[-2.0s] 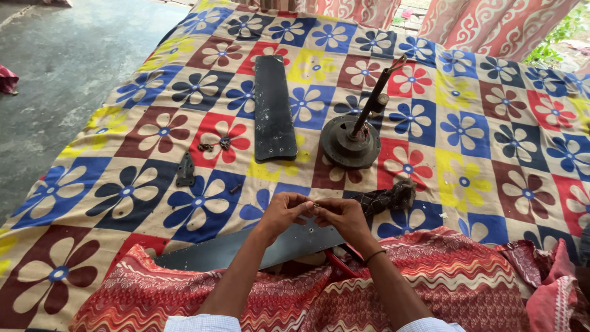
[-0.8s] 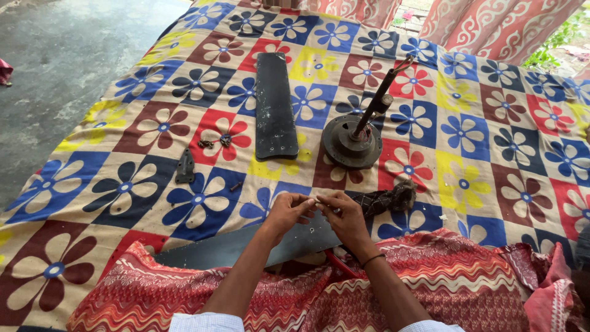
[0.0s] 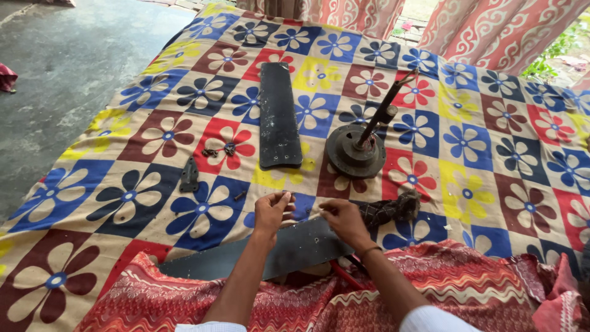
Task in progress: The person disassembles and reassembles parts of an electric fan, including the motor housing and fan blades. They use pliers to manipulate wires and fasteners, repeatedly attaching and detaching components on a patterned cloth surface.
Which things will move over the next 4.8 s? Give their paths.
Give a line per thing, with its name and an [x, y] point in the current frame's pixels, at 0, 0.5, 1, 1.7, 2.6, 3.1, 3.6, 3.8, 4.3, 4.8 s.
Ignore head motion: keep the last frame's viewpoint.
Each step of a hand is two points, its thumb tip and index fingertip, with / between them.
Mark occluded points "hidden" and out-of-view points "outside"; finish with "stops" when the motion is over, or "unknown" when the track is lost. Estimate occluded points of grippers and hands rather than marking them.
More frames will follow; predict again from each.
small metal bolt with nut: [289, 196] [300, 199] [321, 205] stops
left hand: [288, 196]/[293, 201] [296, 199]/[301, 201] [317, 204]/[321, 207] stops

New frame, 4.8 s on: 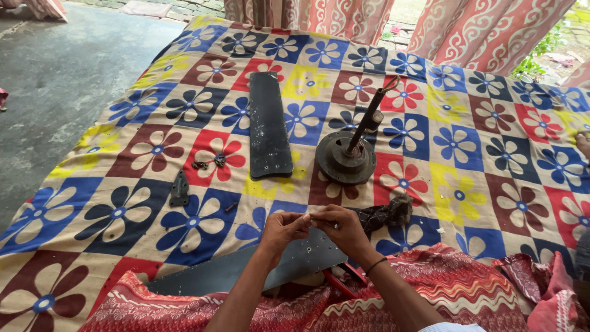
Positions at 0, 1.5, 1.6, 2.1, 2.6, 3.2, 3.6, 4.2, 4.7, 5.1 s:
small metal bolt with nut: [309, 217] [311, 218] [311, 216] [311, 217] [310, 217] [309, 219] [309, 218] [211, 198] [191, 173] hidden
left hand: [308, 216]/[311, 219] [308, 218]/[310, 218] [307, 218]/[310, 218] [306, 216]/[309, 215] [306, 216]/[308, 218] [304, 218]/[307, 218] [307, 218]/[308, 219] [210, 199]/[209, 199] [191, 171]/[190, 176] [229, 201]/[217, 192]
right hand: [315, 222]/[312, 215] [315, 217]/[314, 217] [315, 220]/[315, 213] [313, 222]/[311, 218] [315, 218]/[313, 214] [313, 219]/[312, 216] [312, 222]/[311, 219] [306, 230]/[307, 232] [313, 228]/[316, 227] [323, 227]/[336, 217]

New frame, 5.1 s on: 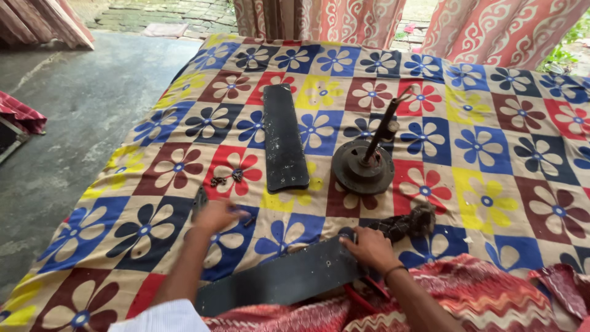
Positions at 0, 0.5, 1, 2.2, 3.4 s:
dark fan blade: [275, 280] [271, 288] [269, 280] [266, 298] [250, 266]
red-handled pliers: [363, 291] [363, 291] [363, 291] [358, 247] [346, 247]
left hand: [247, 217]/[235, 208] [313, 305]/[322, 263] [297, 257]/[300, 249] [272, 264]/[275, 252] [281, 250]/[267, 239]
right hand: [343, 242]/[356, 230] [399, 269]/[396, 262] [414, 246]/[413, 247] [355, 256]/[367, 251] [351, 255]/[350, 253]

